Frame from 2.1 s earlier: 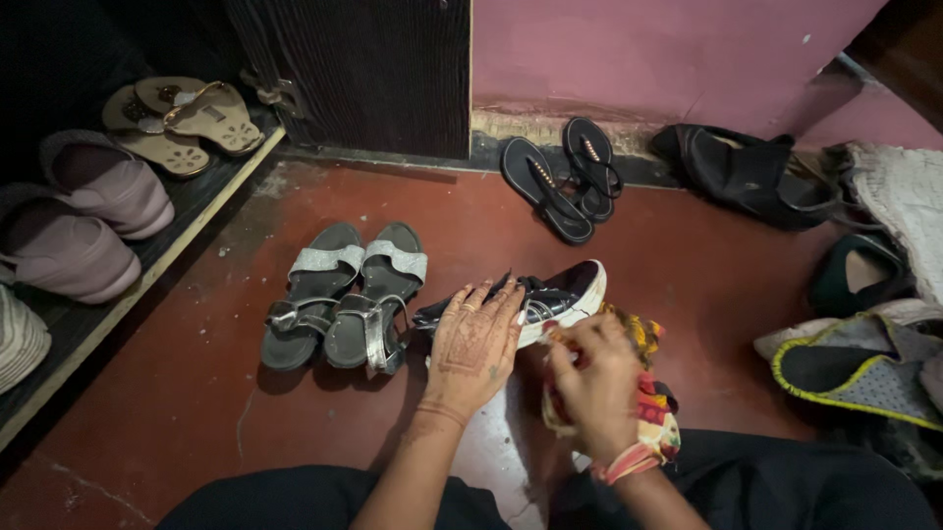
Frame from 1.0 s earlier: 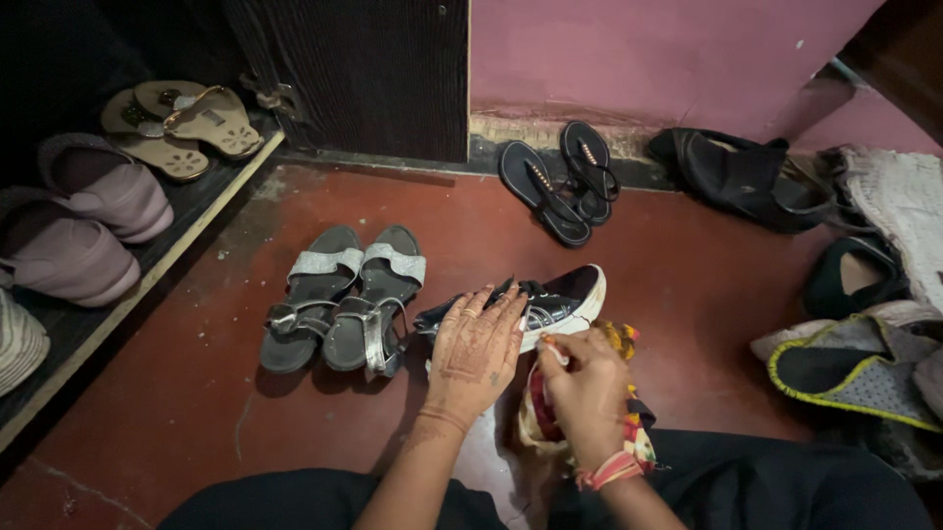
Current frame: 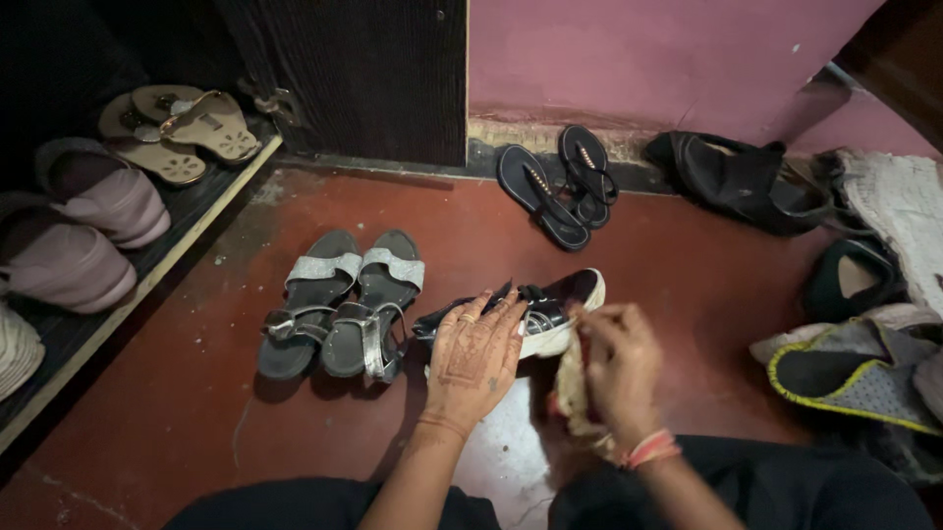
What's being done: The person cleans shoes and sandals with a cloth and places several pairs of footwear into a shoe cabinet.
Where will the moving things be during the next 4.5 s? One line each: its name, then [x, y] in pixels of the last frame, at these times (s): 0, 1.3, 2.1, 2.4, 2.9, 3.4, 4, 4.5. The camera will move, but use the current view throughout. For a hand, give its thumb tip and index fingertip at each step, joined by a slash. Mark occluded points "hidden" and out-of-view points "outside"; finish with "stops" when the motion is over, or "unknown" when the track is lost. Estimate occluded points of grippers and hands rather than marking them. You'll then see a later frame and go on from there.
black sneaker with white sole: [526, 319] [544, 351] [540, 356] [544, 337] [536, 314] [530, 329] [523, 284] [516, 288]
red and yellow patterned cloth: [575, 386] [626, 361] [611, 354] [610, 356] [602, 371] [648, 387] [685, 279] [558, 276]
left hand: [518, 334]/[518, 299] [548, 349]/[549, 309] [485, 342]/[493, 321] [497, 310]/[514, 277] [511, 331]/[489, 264] [530, 318]/[491, 271] [521, 297]/[458, 231] [539, 315]/[481, 229]
right hand: [593, 329]/[577, 309] [643, 309]/[643, 287] [625, 296]/[623, 276] [634, 294]/[635, 269] [575, 321]/[585, 291] [584, 356]/[577, 296] [744, 259]/[768, 239] [571, 293]/[581, 249]

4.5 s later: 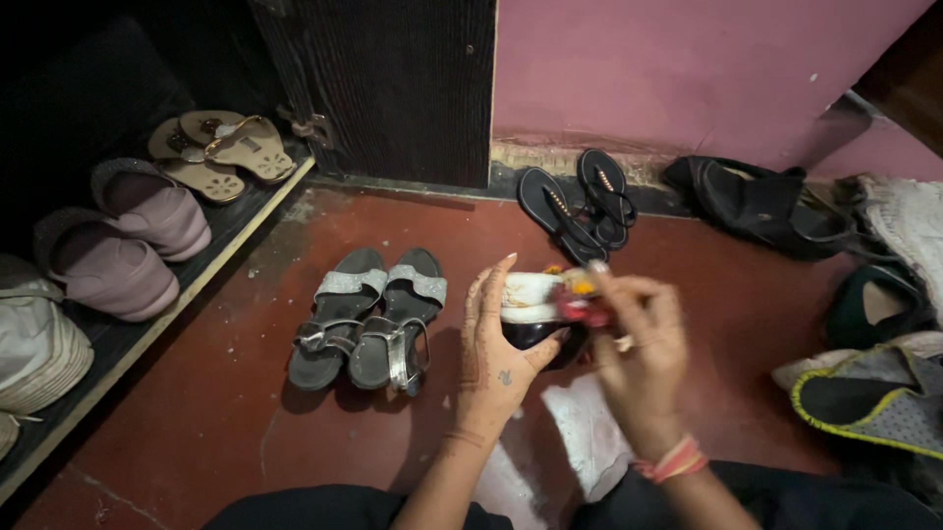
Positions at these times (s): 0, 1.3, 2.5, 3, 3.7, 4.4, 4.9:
black sneaker with white sole: [539, 312] [562, 334] [568, 345] [577, 333] [566, 354] stops
red and yellow patterned cloth: [581, 302] [642, 324] [633, 318] [637, 354] [759, 329] [693, 351] [682, 366]
left hand: [561, 339]/[506, 255] [541, 392]/[526, 334] [542, 386]/[532, 333] [541, 381]/[531, 332] [532, 381]/[513, 331] [538, 378]/[521, 337] [539, 376]/[521, 336]
right hand: [593, 318]/[603, 276] [576, 371]/[557, 346] [597, 353]/[581, 329] [570, 378]/[556, 345] [850, 277]/[862, 255] [611, 350]/[588, 331] [604, 372]/[597, 327]

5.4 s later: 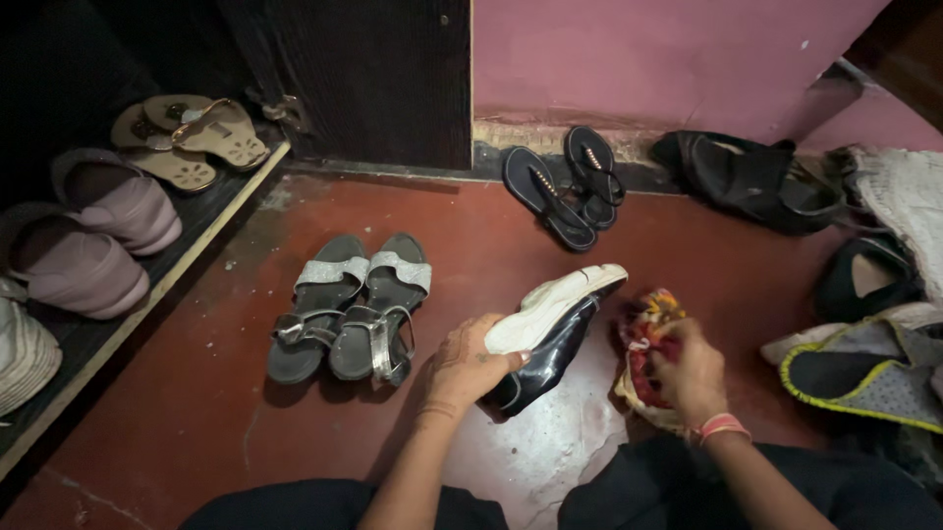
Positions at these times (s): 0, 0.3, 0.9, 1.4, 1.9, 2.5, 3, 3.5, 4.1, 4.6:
black sneaker with white sole: [548, 333] [546, 334] [534, 345] [537, 343] [554, 313] [548, 327] [548, 325] [540, 335] stops
red and yellow patterned cloth: [648, 356] [638, 314] [564, 325] [562, 306] [524, 313] [541, 314] [539, 313] [554, 287] [552, 302] [600, 281]
right hand: [647, 355]/[659, 337] [661, 304]/[693, 246] [567, 352]/[577, 308] [576, 350]/[545, 319] [545, 366]/[508, 329] [564, 369]/[532, 328] [550, 362]/[521, 327] [577, 345]/[560, 284] [569, 350]/[553, 311] [592, 334]/[590, 279]

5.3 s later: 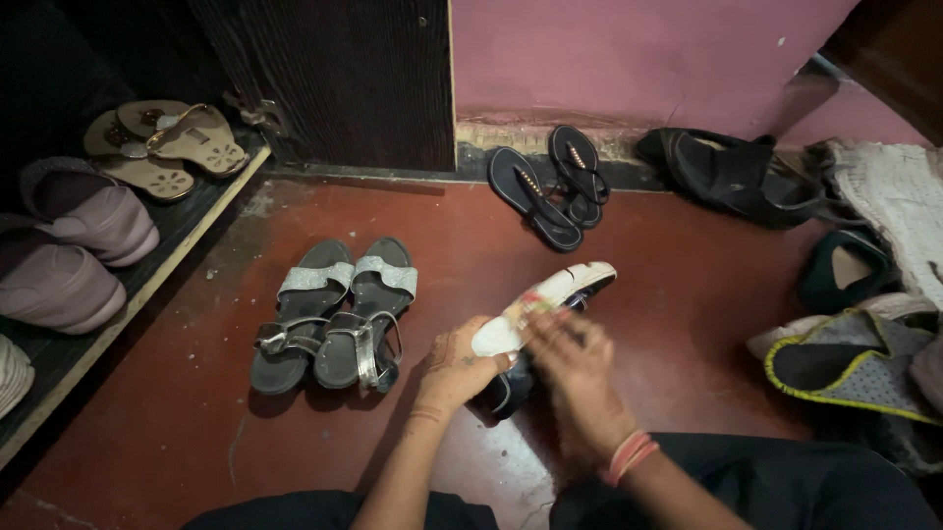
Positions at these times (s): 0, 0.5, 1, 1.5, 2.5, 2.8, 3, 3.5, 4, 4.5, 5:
black sneaker with white sole: [530, 333] [537, 336] [534, 337] [536, 320] [495, 307] [488, 309] [490, 312] [483, 299] stops
red and yellow patterned cloth: [530, 311] [596, 297] [570, 292] [577, 323] [538, 353] [567, 349] [612, 337] [763, 314] [889, 359] [889, 348] [928, 355]
black sneaker with white sole: [816, 321] [816, 321] [816, 321] [816, 321] [816, 321] [816, 321] [816, 321] [816, 321] [816, 321] [818, 341] [828, 340]
left hand: [510, 359]/[497, 324] [515, 359]/[500, 322] [514, 358]/[502, 321] [514, 346]/[486, 321] [489, 307]/[462, 299] [506, 316]/[476, 273] [515, 322]/[496, 276] [638, 318]/[631, 277] [817, 338]/[810, 305] [821, 340]/[810, 320] [872, 325]/[831, 303]
right hand: [548, 335]/[531, 315] [596, 317]/[596, 273] [568, 344]/[554, 305] [598, 339]/[585, 292] [559, 364]/[535, 319] [589, 362]/[567, 319] [629, 353]/[616, 307] [781, 324]/[786, 280] [919, 361]/[937, 325] [909, 368]/[937, 328] outside

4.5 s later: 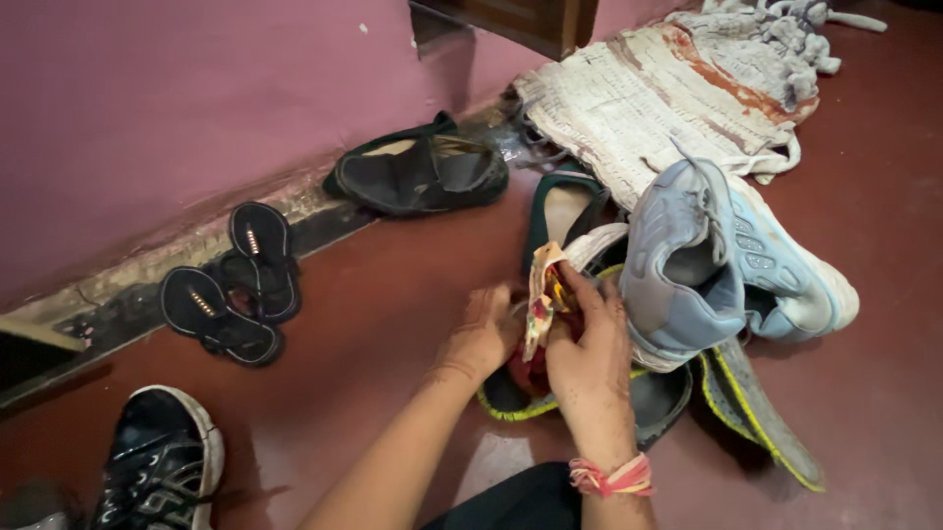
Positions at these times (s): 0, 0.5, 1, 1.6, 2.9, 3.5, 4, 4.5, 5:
red and yellow patterned cloth: [542, 312] [564, 308] [564, 312] [521, 317] [393, 481] [420, 430] [299, 425] [316, 388] [290, 425]
black sneaker with white sole: [578, 272] [592, 262] [592, 265] [531, 242] [328, 446] [325, 450] stops
left hand: [525, 308]/[515, 288] [566, 263]/[537, 252] [552, 265]/[547, 266] [495, 265]/[496, 265] [250, 421]/[262, 421] [311, 493]/[241, 440] [313, 513]/[230, 459] stops
right hand: [567, 323]/[571, 267] [580, 304]/[598, 263] [577, 305]/[594, 262] [539, 306]/[538, 263] [375, 434]/[369, 436] [401, 408]/[393, 403] [314, 430]/[293, 398] [329, 395]/[303, 372] [332, 438]/[288, 444]

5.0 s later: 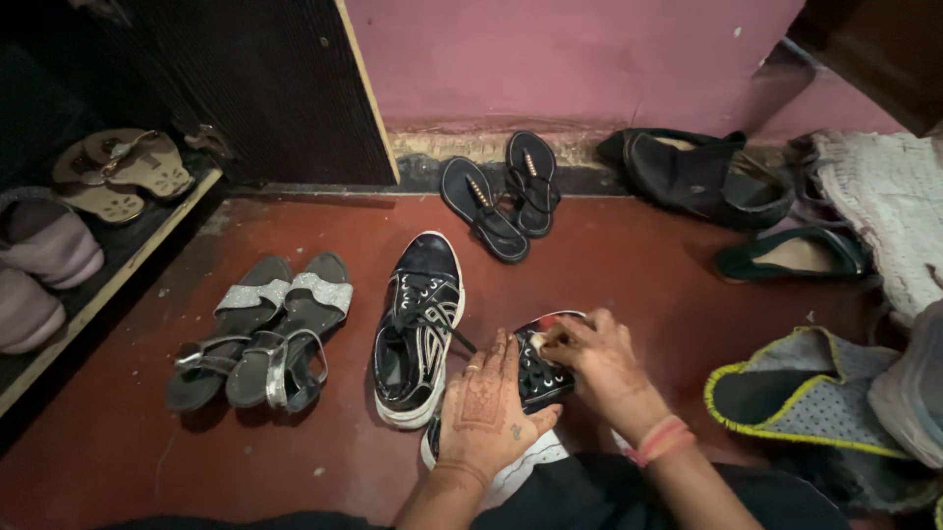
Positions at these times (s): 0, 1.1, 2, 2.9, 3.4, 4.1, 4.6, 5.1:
red and yellow patterned cloth: [547, 336] [561, 360] [580, 327] [553, 351] [568, 336] [574, 343] [521, 403] [528, 392]
left hand: [556, 410]/[506, 333] [552, 410]/[504, 338] [552, 412]/[504, 338] [549, 409]/[503, 335] [552, 401]/[502, 331] [522, 438]/[492, 338] [515, 419]/[494, 334] [522, 418]/[491, 327]
right hand: [575, 365]/[539, 349] [574, 370]/[551, 356] [599, 334]/[595, 310] [568, 368]/[538, 340] [589, 345]/[578, 310] [582, 353]/[580, 321] [536, 422]/[535, 396] [545, 409]/[541, 382]

